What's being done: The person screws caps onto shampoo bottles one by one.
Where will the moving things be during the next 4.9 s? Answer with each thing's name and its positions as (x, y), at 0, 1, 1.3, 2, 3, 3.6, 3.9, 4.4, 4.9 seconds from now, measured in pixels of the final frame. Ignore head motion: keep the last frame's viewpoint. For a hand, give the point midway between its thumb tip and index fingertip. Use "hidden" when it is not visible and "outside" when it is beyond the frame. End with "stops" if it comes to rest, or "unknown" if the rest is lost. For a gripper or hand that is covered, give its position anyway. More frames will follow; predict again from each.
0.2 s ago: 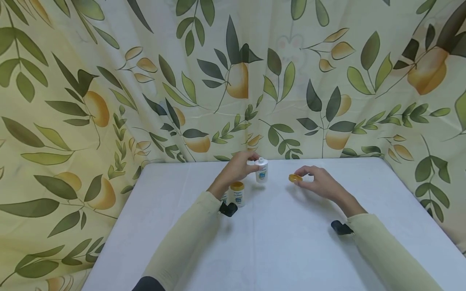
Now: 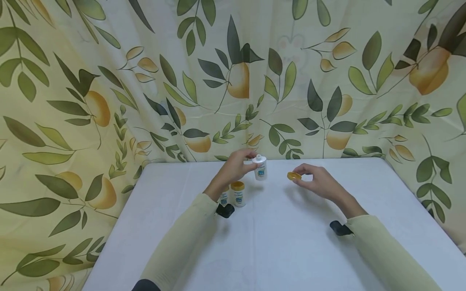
white shampoo bottle: (260, 168) (253, 168) (252, 173) (254, 183) stops
yellow bottle cap: (293, 175) (283, 170) (280, 166) (272, 166) (263, 165) (260, 166) stops
left hand: (268, 161) (260, 158) (260, 162) (266, 171) stops
right hand: (300, 178) (289, 171) (286, 168) (276, 170) (270, 167) stops

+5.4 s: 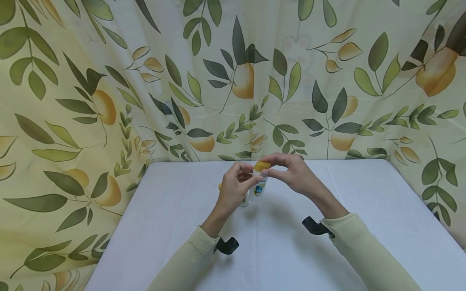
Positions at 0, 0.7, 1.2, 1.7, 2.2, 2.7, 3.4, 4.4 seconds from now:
right hand: (269, 168) (273, 162) (276, 161) (272, 160) (275, 163) (277, 161) (272, 163) (275, 162)

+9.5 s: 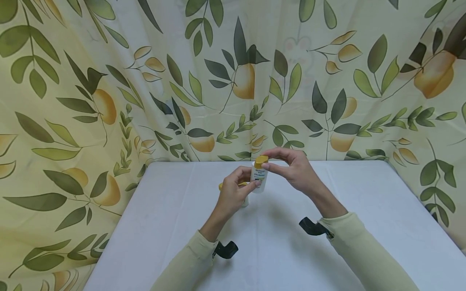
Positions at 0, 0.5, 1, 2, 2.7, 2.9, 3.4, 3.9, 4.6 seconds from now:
white shampoo bottle: (258, 177) (258, 177) (259, 178) (260, 178) (262, 181) (263, 181) (262, 182) (261, 185) (260, 192)
yellow bottle cap: (261, 160) (261, 160) (261, 161) (262, 161) (264, 167) (264, 167) (263, 168) (262, 173) (260, 180)
right hand: (271, 161) (271, 162) (269, 162) (270, 162) (271, 168) (271, 168) (270, 169) (269, 174) (267, 181)

